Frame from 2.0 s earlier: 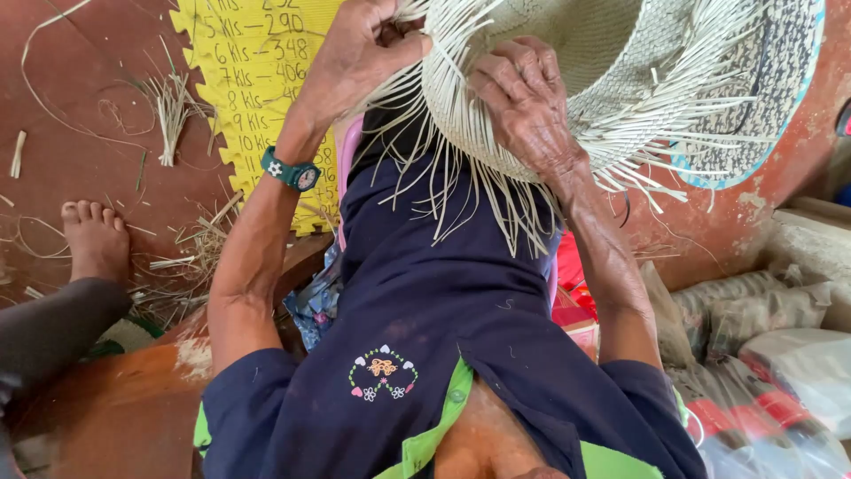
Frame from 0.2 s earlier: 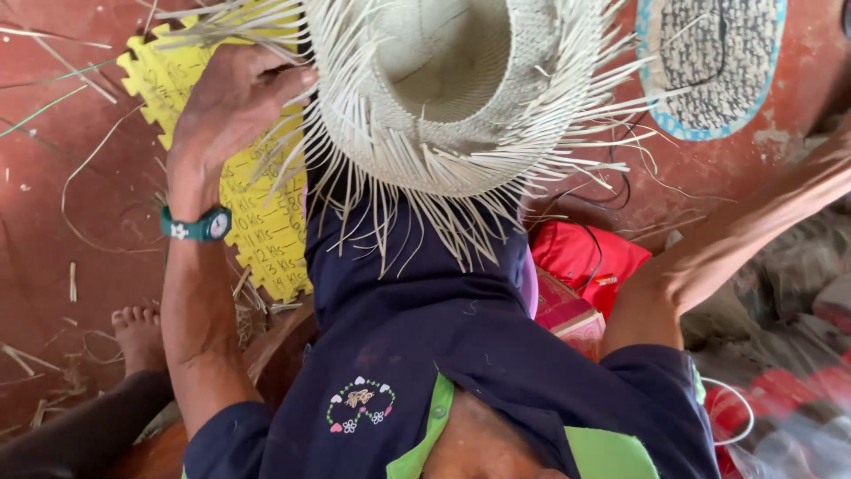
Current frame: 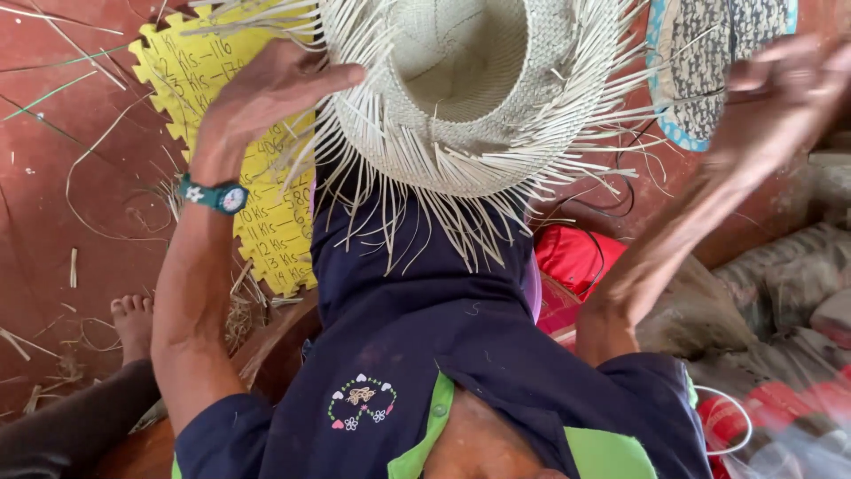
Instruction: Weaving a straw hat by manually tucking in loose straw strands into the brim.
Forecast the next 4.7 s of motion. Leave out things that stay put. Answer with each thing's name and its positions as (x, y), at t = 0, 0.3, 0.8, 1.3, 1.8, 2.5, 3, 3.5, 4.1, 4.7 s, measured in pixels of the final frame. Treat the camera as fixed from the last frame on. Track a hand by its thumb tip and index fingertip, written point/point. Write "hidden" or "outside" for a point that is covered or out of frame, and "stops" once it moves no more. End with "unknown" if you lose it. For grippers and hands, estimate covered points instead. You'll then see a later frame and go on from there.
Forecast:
woven straw hat: (459, 73) (460, 76) (448, 58) (472, 13) (453, 23) (435, 30) (453, 31) (461, 33) stops
orange-handled metal hook tool: hidden hidden hidden (423, 54) (409, 54) (412, 86) (414, 108) (426, 112) (429, 108) (431, 120)
left hand: (358, 78)/(300, 97) (355, 17)/outside (339, 51)/(335, 29) (350, 42)/(319, 79) (230, 116)/(217, 105) (341, 111)/(332, 105) (341, 99)/(335, 112) (347, 99)/(346, 108) (350, 89)/(350, 106) (353, 94)/(331, 121)
right hand: (764, 67)/(832, 8) (620, 22)/(609, 9) (441, 85)/(430, 78) (390, 48)/(386, 45) (381, 52)/(376, 44) (399, 84)/(382, 74) (405, 99)/(367, 91) (405, 100)/(372, 90) (388, 112)/(369, 90) (396, 105)/(378, 104)

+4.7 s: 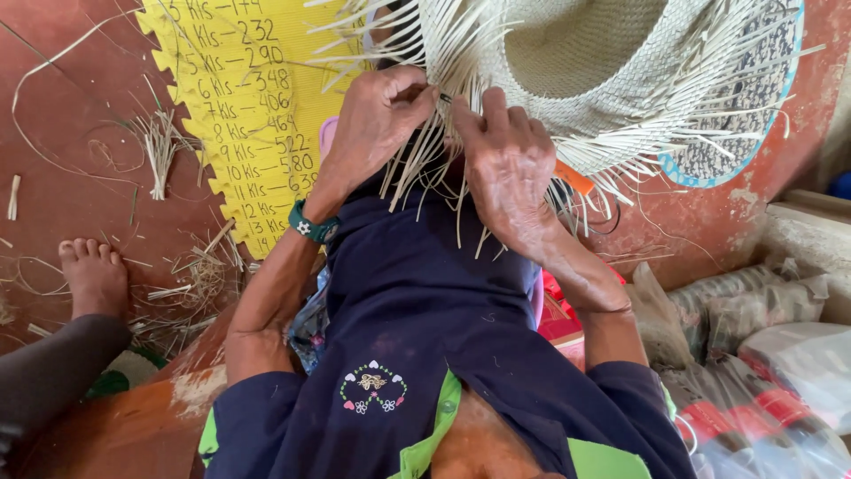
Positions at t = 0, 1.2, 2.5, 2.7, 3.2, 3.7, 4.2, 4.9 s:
woven straw hat: (578, 64) (615, 41) (700, 23) (695, 24) (685, 27) (677, 28) (678, 29) (663, 27)
orange-handled metal hook tool: (519, 141) hidden (633, 142) (629, 142) (628, 138) (630, 139) (640, 164) (640, 141)
left hand: (436, 91)/(409, 117) (513, 59)/(505, 69) (579, 56)/(570, 64) (577, 58)/(568, 64) (571, 56)/(564, 61) (563, 70)/(549, 83) (541, 80)/(552, 60) (546, 68)/(527, 87)
right hand: (483, 116)/(467, 112) (547, 115)/(549, 96) (619, 113)/(601, 83) (614, 107)/(605, 81) (603, 107)/(597, 74) (602, 107)/(585, 73) (618, 131)/(574, 71) (601, 109)/(574, 77)

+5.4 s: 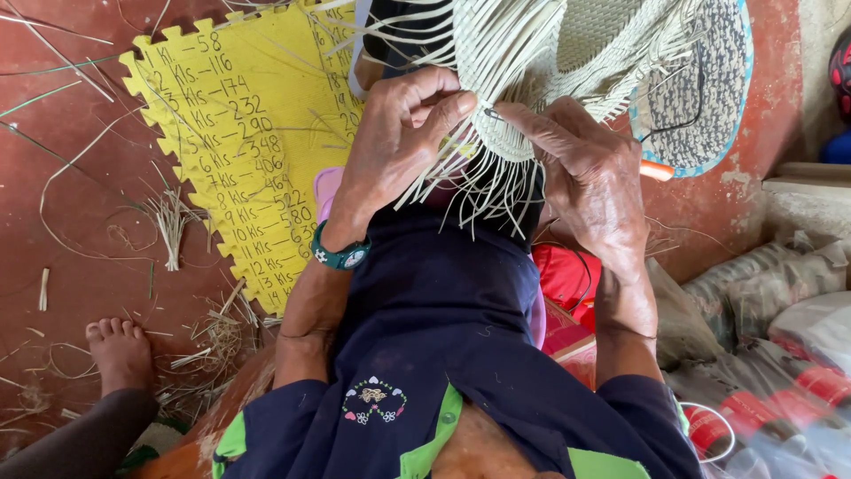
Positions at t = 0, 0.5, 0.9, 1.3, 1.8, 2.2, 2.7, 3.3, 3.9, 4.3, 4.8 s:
orange-handled metal hook tool: (578, 144) (575, 141) (579, 158) (557, 132) (557, 132) (546, 134) (524, 128) (537, 129) (535, 134) (550, 156) (531, 147)
left hand: (475, 98)/(464, 119) (478, 101)/(473, 115) (481, 99)/(470, 117) (474, 98)/(473, 106) (467, 92)/(470, 100) (459, 93)/(469, 98) (471, 117)/(433, 133) (454, 106)/(460, 93) (452, 111)/(450, 108) (439, 122)/(452, 117) (447, 123)/(468, 117)
right hand: (555, 136)/(505, 103) (545, 126)/(507, 102) (563, 127)/(505, 90) (521, 112)/(512, 100) (538, 117)/(507, 112) (519, 109)/(504, 114) (496, 110)/(488, 112) (516, 114)/(493, 102) (521, 125)/(489, 100) (517, 135)/(493, 105) (500, 129)/(489, 121)

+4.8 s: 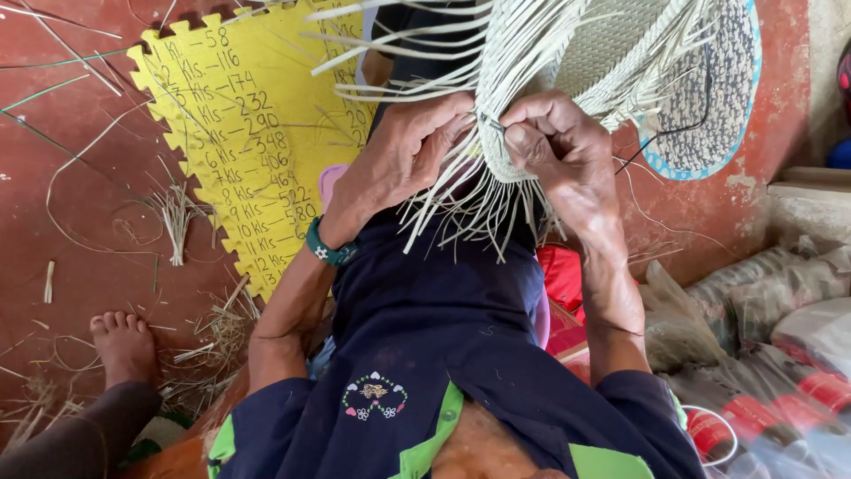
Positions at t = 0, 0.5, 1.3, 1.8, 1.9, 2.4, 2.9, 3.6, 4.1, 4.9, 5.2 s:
woven straw hat: (574, 60) (576, 62) (570, 64) (571, 68) (574, 66) (583, 70) (569, 70) (572, 69) (569, 70) (569, 79) (568, 81)
orange-handled metal hook tool: (545, 146) (560, 145) (529, 157) (535, 160) (537, 161) (542, 160) (540, 159) (544, 160) (551, 161) (557, 170) (561, 175)
left hand: (461, 121)/(481, 115) (454, 115)/(477, 122) (458, 125)/(471, 129) (468, 123)/(470, 135) (448, 115)/(457, 109) (462, 148)/(468, 130) (462, 123)/(464, 116) (470, 129)/(469, 111) (485, 136)/(482, 110) (474, 147)/(464, 120) (460, 136)/(466, 108)
right hand: (514, 128)/(503, 120) (528, 130)/(510, 126) (495, 142)/(496, 134) (509, 141)/(493, 128) (510, 144)/(495, 131) (521, 147)/(506, 134) (505, 146)/(504, 140) (511, 148)/(511, 142) (515, 149)/(510, 141) (520, 150)/(506, 136) (524, 155)/(508, 140)

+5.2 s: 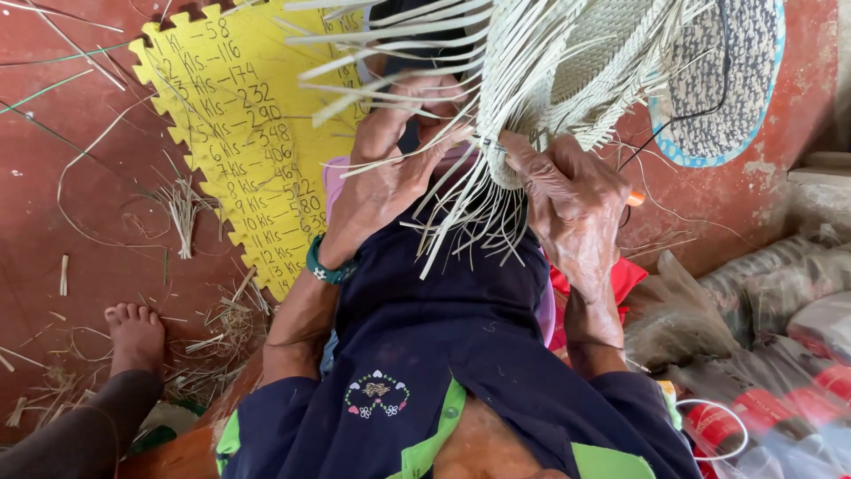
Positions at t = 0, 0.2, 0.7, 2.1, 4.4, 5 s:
woven straw hat: (569, 69) (576, 71) (579, 78) (546, 87) (560, 98) (560, 98)
orange-handled metal hook tool: (561, 169) (570, 167) (587, 176) hidden (602, 169) (604, 183)
left hand: (456, 129)/(462, 100) (467, 144)/(482, 103) (506, 162)/(506, 93) (446, 151)/(444, 116) (409, 52)/(400, 38) (376, 88)/(367, 70)
right hand: (523, 148)/(505, 132) (532, 153)/(518, 153) (520, 155)/(518, 154) (650, 178)/(646, 163) (654, 119)/(662, 70) (660, 113)/(619, 66)

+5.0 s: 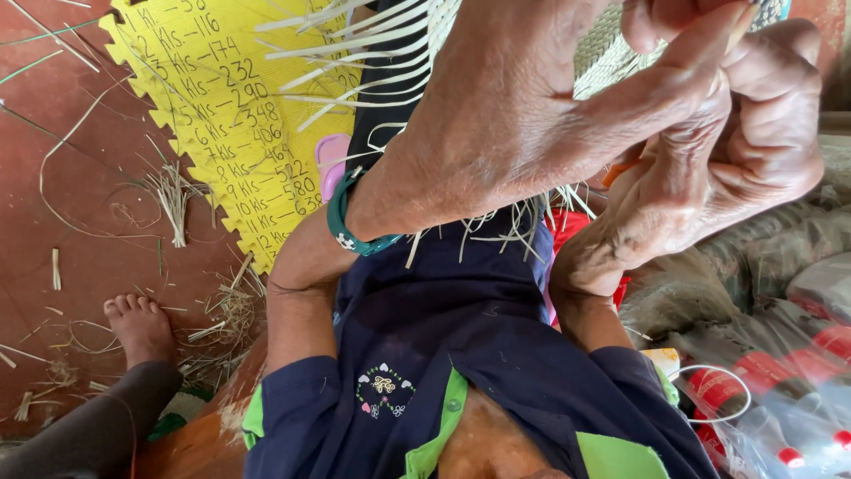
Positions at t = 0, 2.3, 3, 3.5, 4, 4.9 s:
woven straw hat: (598, 60) (598, 60) (550, 86) (548, 88) (552, 84) (551, 81)
orange-handled metal hook tool: (638, 153) (663, 101) (614, 183) (550, 167) (549, 185) (568, 170)
left hand: (370, 61)/(360, 40) (664, 74)/(630, 72) (455, 188)/(450, 146) (464, 160)/(460, 160) (466, 164)/(463, 155) (467, 153)/(462, 169)
right hand: (715, 67)/(654, 17) (689, 84)/(665, 72) (569, 178)/(559, 170) (521, 161)/(493, 150) (520, 167)/(486, 151) (527, 161)/(487, 157)

